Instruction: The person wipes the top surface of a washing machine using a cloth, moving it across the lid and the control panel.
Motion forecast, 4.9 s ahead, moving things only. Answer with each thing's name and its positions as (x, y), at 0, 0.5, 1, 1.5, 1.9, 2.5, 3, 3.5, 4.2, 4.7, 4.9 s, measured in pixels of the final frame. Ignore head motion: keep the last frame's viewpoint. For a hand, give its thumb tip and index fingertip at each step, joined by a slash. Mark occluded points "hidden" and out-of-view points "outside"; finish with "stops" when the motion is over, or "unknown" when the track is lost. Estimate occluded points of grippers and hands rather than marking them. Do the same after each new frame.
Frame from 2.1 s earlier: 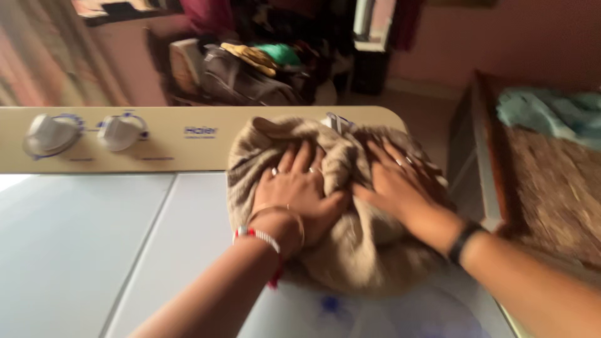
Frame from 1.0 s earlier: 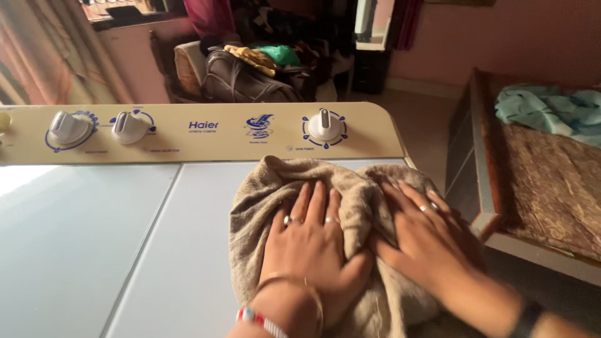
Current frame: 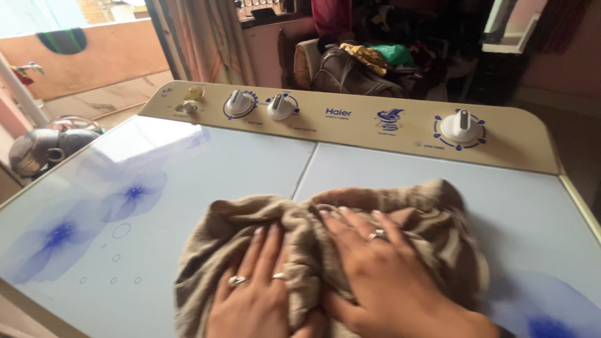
beige cloth: (324, 268) (319, 203) (313, 197) (312, 224) (269, 262) (315, 212) (101, 252) (117, 192) (144, 181) (329, 209) (415, 251)
left hand: (315, 310)/(289, 224) (310, 202)/(293, 177) (305, 198)/(288, 170) (305, 224)/(287, 188) (243, 259)/(225, 218) (282, 207)/(271, 177) (76, 251)/(73, 220) (92, 184)/(86, 169) (131, 178)/(111, 162) (327, 204)/(301, 176) (413, 243)/(380, 190)
right hand: (321, 292)/(331, 216) (314, 189)/(319, 152) (314, 188)/(319, 148) (313, 209)/(322, 165) (248, 241)/(263, 202) (301, 195)/(315, 165) (76, 241)/(102, 197) (97, 176)/(112, 149) (132, 166)/(169, 137) (332, 188)/(353, 152) (413, 224)/(436, 180)

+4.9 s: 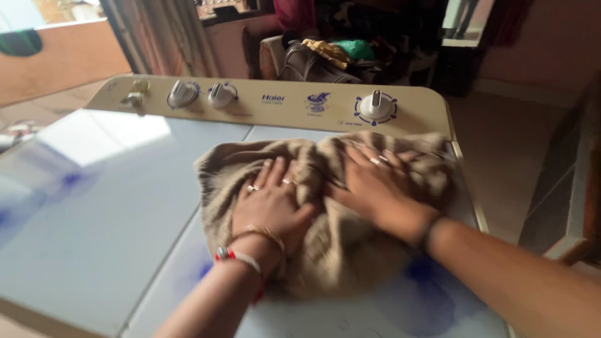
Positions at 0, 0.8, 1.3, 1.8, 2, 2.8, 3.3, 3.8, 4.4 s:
beige cloth: (324, 214) (216, 288) (294, 232) (349, 196) (296, 176) (293, 192) (187, 240) (126, 187) (153, 157)
left hand: (315, 205)/(293, 162) (206, 307)/(179, 246) (275, 235)/(252, 209) (341, 191)/(320, 169) (277, 176)/(256, 148) (270, 191)/(252, 167) (183, 232)/(174, 201) (104, 193)/(107, 162) (138, 155)/(139, 130)
right hand: (324, 192)/(347, 154) (217, 279)/(221, 211) (283, 215)/(294, 178) (345, 175)/(356, 144) (285, 163)/(299, 136) (275, 152)/(295, 133) (181, 232)/(186, 183) (105, 183)/(117, 153) (154, 148)/(174, 127)

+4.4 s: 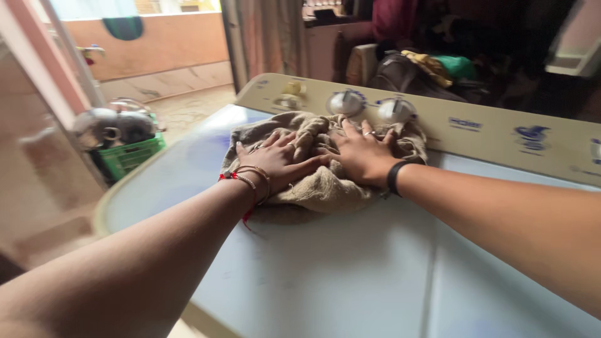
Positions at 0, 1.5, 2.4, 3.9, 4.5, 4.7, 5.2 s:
beige cloth: (319, 164) (218, 141) (204, 201) (248, 143) (473, 176) (460, 241) (390, 212)
left hand: (327, 165)/(303, 133) (198, 138)/(203, 119) (190, 216)/(195, 153) (241, 134)/(241, 113) (510, 174)/(469, 151) (476, 243)/(448, 192) (406, 198)/(380, 174)
right hand: (321, 155)/(330, 132) (215, 131)/(225, 110) (216, 209)/(243, 179) (259, 133)/(272, 112) (516, 174)/(527, 149) (502, 250)/(517, 205) (425, 203)/(427, 164)

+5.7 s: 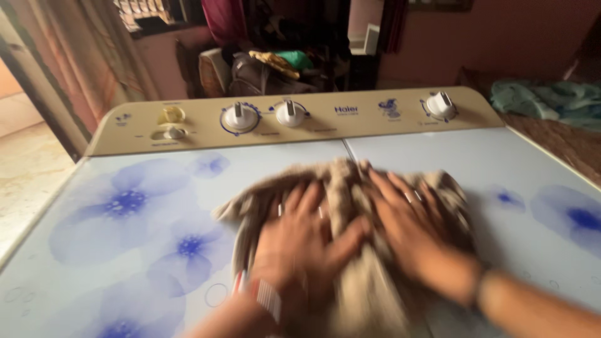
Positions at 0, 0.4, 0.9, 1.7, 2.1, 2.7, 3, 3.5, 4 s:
beige cloth: (349, 246) (366, 277) (316, 193) (83, 299) (251, 293) (191, 311) (127, 330) (381, 270) (132, 289)
left hand: (361, 227)/(328, 194) (412, 325)/(352, 231) (314, 178)/(293, 163) outside/(16, 279) (282, 311)/(239, 258) (180, 336)/(168, 273) (125, 324)/(106, 280) (405, 273)/(361, 204) (124, 284)/(117, 248)
right hand: (382, 224)/(366, 189) (408, 292)/(394, 233) (328, 171)/(327, 149) (80, 307)/(64, 251) (288, 287)/(271, 233) (216, 313)/(224, 249) (142, 296)/(144, 239) (416, 249)/(410, 208) (135, 276)/(151, 219)

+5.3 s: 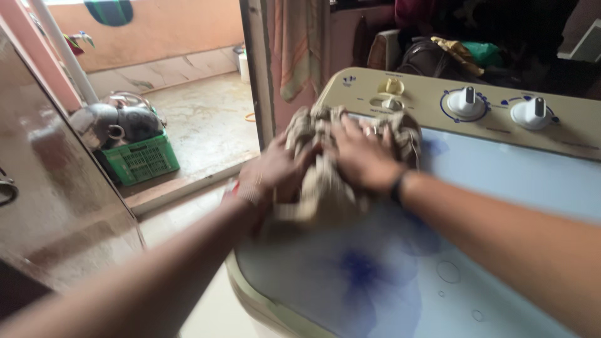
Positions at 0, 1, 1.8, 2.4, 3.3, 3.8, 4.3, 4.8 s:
beige cloth: (333, 169) (340, 152) (319, 145) (332, 211) outside outside outside outside
left hand: (301, 166)/(302, 138) (316, 123)/(315, 129) (290, 131)/(315, 141) (308, 211)/(299, 183) outside outside outside outside
right hand: (322, 145)/(324, 124) (329, 124)/(340, 102) (296, 120)/(303, 112) (336, 203)/(337, 164) outside outside outside outside

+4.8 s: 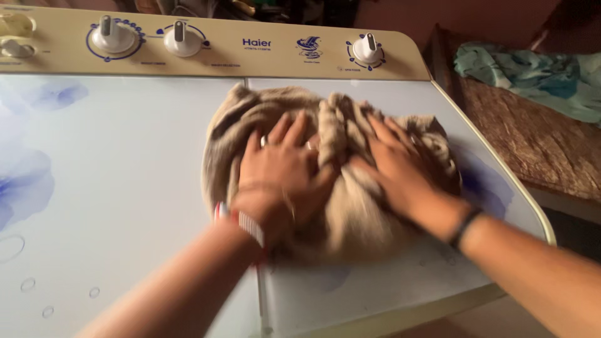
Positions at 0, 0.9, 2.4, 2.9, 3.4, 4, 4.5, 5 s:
beige cloth: (331, 174) (437, 185) (423, 154) (430, 166) (377, 117) (364, 92) (368, 83) (334, 47)
Haier twin-tub washing machine: (252, 178) (252, 178) (252, 178) (252, 178) (226, 175) (236, 151) (236, 124) (197, 110)
left hand: (340, 170)/(326, 139) (476, 177)/(446, 142) (450, 145)/(422, 112) (459, 154)/(431, 118) (408, 97)/(383, 88) (380, 74)/(358, 57) (382, 81)/(358, 61) (345, 36)/(321, 20)
right hand: (355, 164)/(366, 143) (473, 164)/(455, 128) (440, 131)/(431, 104) (441, 139)/(429, 106) (379, 87)/(374, 64) (374, 73)/(366, 50) (382, 72)/(372, 51) (338, 34)/(323, 13)

